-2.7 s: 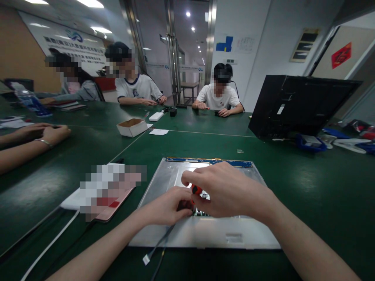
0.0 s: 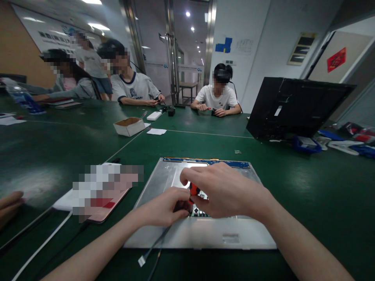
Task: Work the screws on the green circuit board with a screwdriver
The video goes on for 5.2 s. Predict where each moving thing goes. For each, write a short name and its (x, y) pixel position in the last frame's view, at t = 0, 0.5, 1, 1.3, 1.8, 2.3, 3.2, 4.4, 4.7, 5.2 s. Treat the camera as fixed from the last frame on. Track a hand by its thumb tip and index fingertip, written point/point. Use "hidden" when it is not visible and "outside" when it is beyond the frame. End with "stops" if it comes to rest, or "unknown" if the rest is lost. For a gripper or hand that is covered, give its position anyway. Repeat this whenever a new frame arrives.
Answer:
right hand: (193, 196)/(186, 189) (195, 197)/(190, 192) (192, 194)/(194, 193) (193, 198)/(187, 192) (192, 195)/(188, 188) (189, 197)/(195, 192) (191, 192)/(190, 188) stops

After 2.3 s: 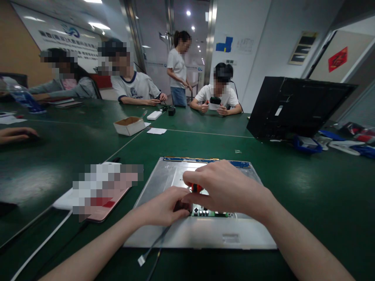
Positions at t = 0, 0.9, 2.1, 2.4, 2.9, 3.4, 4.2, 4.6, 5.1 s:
right hand: (189, 197)/(195, 191) (191, 192)/(190, 187) (193, 191)/(191, 188) (192, 191)/(191, 188) (193, 191)/(192, 188) (192, 191)/(191, 188) (191, 195)/(191, 187) (192, 197)/(189, 188) (189, 196)/(191, 187)

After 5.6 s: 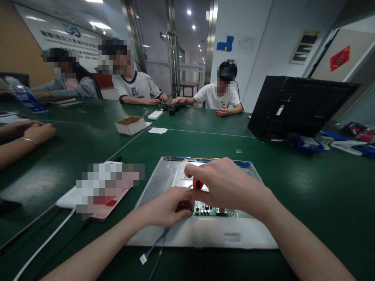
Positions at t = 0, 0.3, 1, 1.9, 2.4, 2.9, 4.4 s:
right hand: (190, 193)/(191, 184) (195, 193)/(191, 183) (199, 193)/(195, 186) (194, 195)/(190, 184) (190, 194)/(192, 185) (190, 193)/(191, 186) (197, 192)/(191, 185)

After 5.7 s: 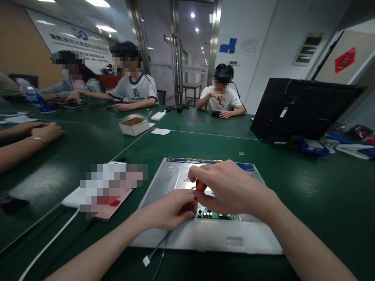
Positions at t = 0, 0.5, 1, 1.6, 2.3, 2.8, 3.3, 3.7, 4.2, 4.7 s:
orange and black screwdriver: (200, 187) (200, 187) (201, 185) (200, 185) hidden hidden (228, 270) (241, 168) (246, 176) (258, 167)
left hand: (192, 216)/(197, 213) (191, 216)/(196, 215) (191, 215)/(196, 217) (192, 216)/(195, 217) (190, 217)/(193, 214) (188, 208)/(191, 205) (189, 196)/(190, 195) (191, 182)/(196, 181) (197, 178)/(196, 181) (230, 195)/(229, 193)

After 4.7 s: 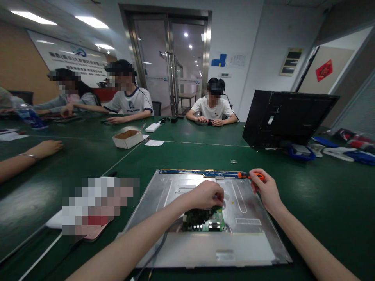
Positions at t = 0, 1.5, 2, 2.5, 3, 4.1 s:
orange and black screwdriver: (247, 176) (243, 172) (231, 169) (225, 177) (225, 179) (228, 180)
right hand: (250, 173)/(250, 175) (245, 166)/(251, 165) (224, 169)/(231, 165) (221, 181)/(224, 174) (222, 182)/(223, 175) (226, 179)/(223, 176)

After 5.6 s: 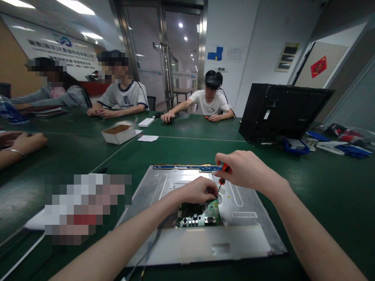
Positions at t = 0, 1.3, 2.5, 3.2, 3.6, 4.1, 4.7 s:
left hand: (212, 199)/(216, 200) (212, 199)/(216, 200) (212, 198)/(216, 200) (212, 198)/(216, 201) (212, 198)/(216, 200) (212, 198)/(216, 200) (203, 195)/(215, 200)

